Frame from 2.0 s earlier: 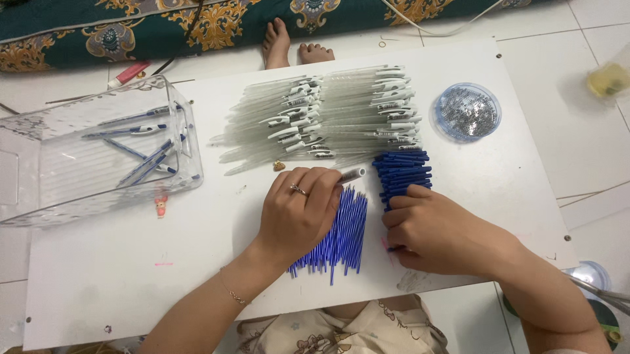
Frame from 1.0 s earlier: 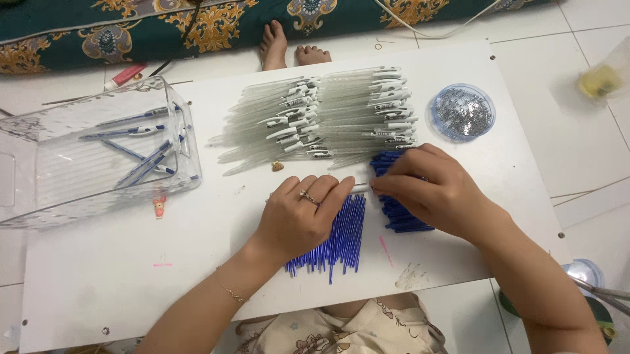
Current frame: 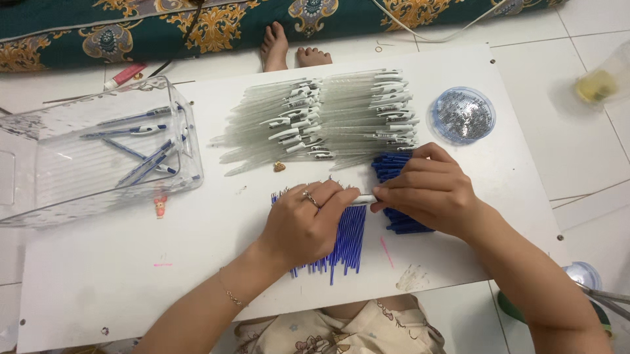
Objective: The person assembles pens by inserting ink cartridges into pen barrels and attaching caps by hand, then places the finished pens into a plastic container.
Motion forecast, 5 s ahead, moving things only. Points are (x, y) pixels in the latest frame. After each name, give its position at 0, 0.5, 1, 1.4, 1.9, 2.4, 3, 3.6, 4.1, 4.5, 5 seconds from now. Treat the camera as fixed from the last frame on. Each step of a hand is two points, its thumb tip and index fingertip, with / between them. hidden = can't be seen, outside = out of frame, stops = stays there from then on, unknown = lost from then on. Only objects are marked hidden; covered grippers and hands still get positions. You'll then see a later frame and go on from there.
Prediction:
clear pen barrel with white clip: (335, 202) (143, 111) hidden hidden hidden hidden hidden hidden hidden hidden hidden
dark blue pen cap: (377, 198) (165, 73) hidden hidden hidden hidden hidden hidden hidden hidden hidden
blue ink cartridge: hidden hidden hidden hidden hidden hidden hidden (358, 209) (429, 164) (410, 167) hidden
clear pen barrel with white clip: hidden hidden hidden hidden hidden hidden hidden hidden (267, 150) (313, 188) (323, 188)
left hand: (342, 197)/(356, 194) (151, 121)/(149, 97) (170, 124)/(170, 116) (351, 236)/(347, 226) (363, 252)/(362, 226) (365, 255)/(361, 227) (362, 249)/(351, 231) (355, 215)/(349, 217) (289, 153)/(286, 148) (340, 182)/(336, 184) (340, 189)/(339, 177)
right hand: (374, 195)/(374, 194) (458, 122)/(461, 120) (458, 125)/(455, 133) (463, 126)/(460, 128) (452, 123)/(436, 126) (374, 185)/(383, 193) (379, 187)/(374, 196) (367, 208)/(368, 208) (392, 168)/(387, 164) (377, 176)/(371, 172) (448, 123)/(451, 116)

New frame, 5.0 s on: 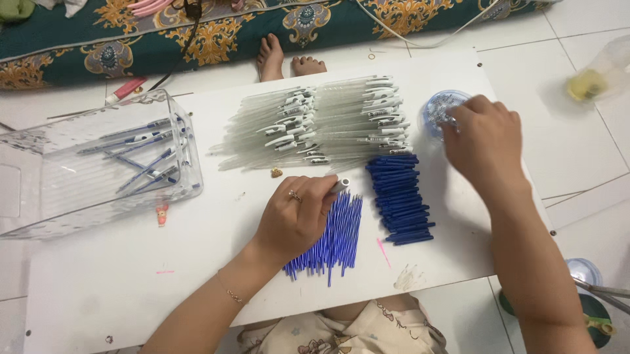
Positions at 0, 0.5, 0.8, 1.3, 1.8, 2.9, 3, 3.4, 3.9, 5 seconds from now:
clear pen barrel with white clip: (320, 193) (327, 194) (327, 193) (328, 192) (325, 192) (261, 165) (259, 165) (273, 170) (275, 166) (179, 170)
clear pen barrel with white clip: hidden hidden hidden hidden hidden (254, 150) (253, 150) (300, 153) (291, 153) (225, 128)
left hand: (336, 193)/(335, 182) (343, 192)/(340, 186) (341, 191)/(341, 183) (340, 193)/(344, 183) (338, 189)/(342, 179) (276, 167)/(275, 151) (275, 165)/(275, 151) (307, 164)/(295, 157) (296, 165)/(305, 160) (227, 134)/(221, 126)
right hand: (441, 127)/(444, 120) (451, 124)/(448, 121) (381, 215)/(374, 212) (389, 189)/(388, 187) (383, 146)/(385, 133) (387, 144)/(385, 139) (381, 146)/(378, 144) (307, 186)/(297, 140) (375, 139)/(352, 137) (395, 224)/(391, 226)

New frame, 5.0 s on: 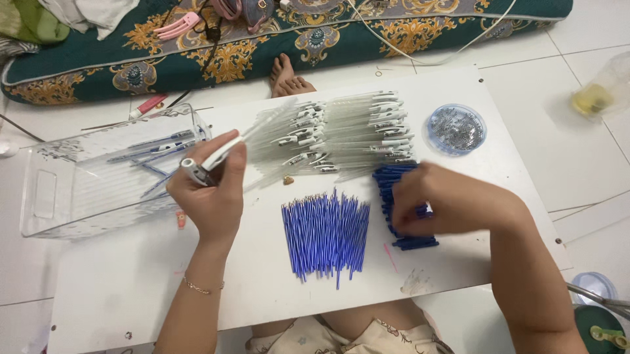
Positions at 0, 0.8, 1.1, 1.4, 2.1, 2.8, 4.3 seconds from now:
clear pen barrel with white clip: (200, 175) (263, 174) (264, 173) (278, 174) (302, 187) (306, 191) (172, 148)
clear pen barrel with white clip: (241, 139) (270, 161) (269, 156) hidden hidden hidden hidden
dark blue pen cap: (418, 246) (419, 258) (419, 256) (403, 259) (356, 178) (359, 182) hidden
left hand: (243, 144)/(238, 136) (280, 166)/(284, 164) (284, 179)/(283, 160) (308, 170)/(294, 157) (332, 183)/(324, 182) (336, 186)/(329, 182) (220, 146)/(216, 131)
right hand: (398, 229)/(394, 231) (422, 244)/(419, 245) (423, 254)/(419, 251) (395, 258)/(393, 254) (355, 173)/(351, 176) (348, 194)/(345, 168) (346, 187)/(344, 183)

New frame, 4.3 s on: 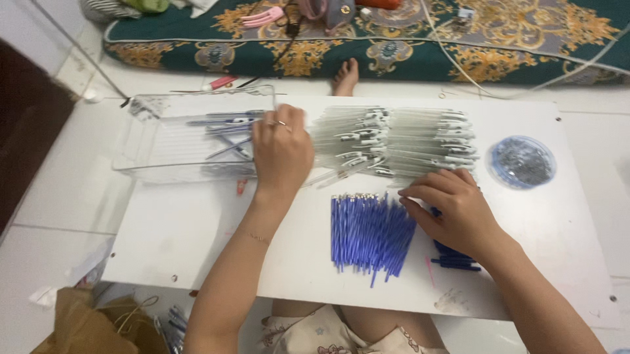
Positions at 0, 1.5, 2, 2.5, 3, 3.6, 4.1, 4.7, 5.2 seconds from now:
clear pen barrel with white clip: hidden (356, 193) (382, 232) (378, 229) (376, 210) (384, 208) (386, 208) (387, 198) (394, 206)
blue ink cartridge: hidden hidden hidden hidden (386, 201) (410, 201) (414, 197) (480, 168) (449, 183)
left hand: (297, 134)/(298, 120) (381, 194)/(366, 199) (394, 236)/(385, 228) (386, 233)/(376, 227) (380, 214)/(374, 212) (398, 208)/(400, 212) (398, 207)/(401, 208) (394, 192)/(408, 201) (402, 201)/(414, 215)
right hand: (404, 199)/(403, 194) (537, 171)/(539, 174) (537, 167)/(548, 190) (541, 167)/(533, 167) (536, 159)/(536, 165) (455, 174)/(440, 179) (420, 196)/(421, 202) (448, 183)/(444, 180) (428, 194)/(426, 180)

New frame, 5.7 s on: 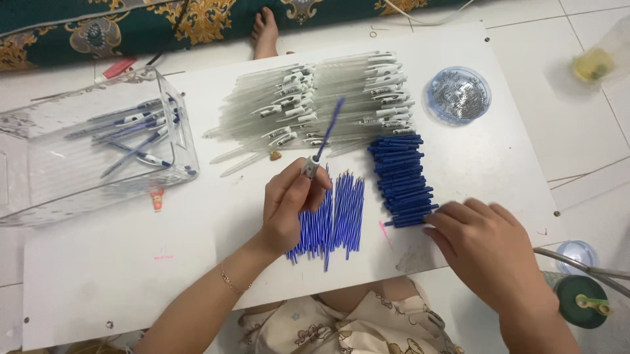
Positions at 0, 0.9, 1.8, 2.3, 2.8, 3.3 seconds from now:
clear pen barrel with white clip: (303, 181) (310, 176) (320, 181) (325, 188) (304, 178) (290, 154)
dark blue pen cap: (413, 223) (418, 235) (398, 181) (392, 189) (368, 176) (351, 142)
left hand: (306, 176)/(328, 190) (308, 177)/(331, 180) (340, 171)/(341, 165) (334, 174)/(343, 174) (317, 166)/(319, 162) (308, 155)/(302, 136)
right hand: (430, 229)/(432, 228) (431, 234)/(434, 233) (430, 180)/(427, 185) (427, 177)/(403, 190) (394, 179)/(384, 179) (377, 133)/(362, 151)

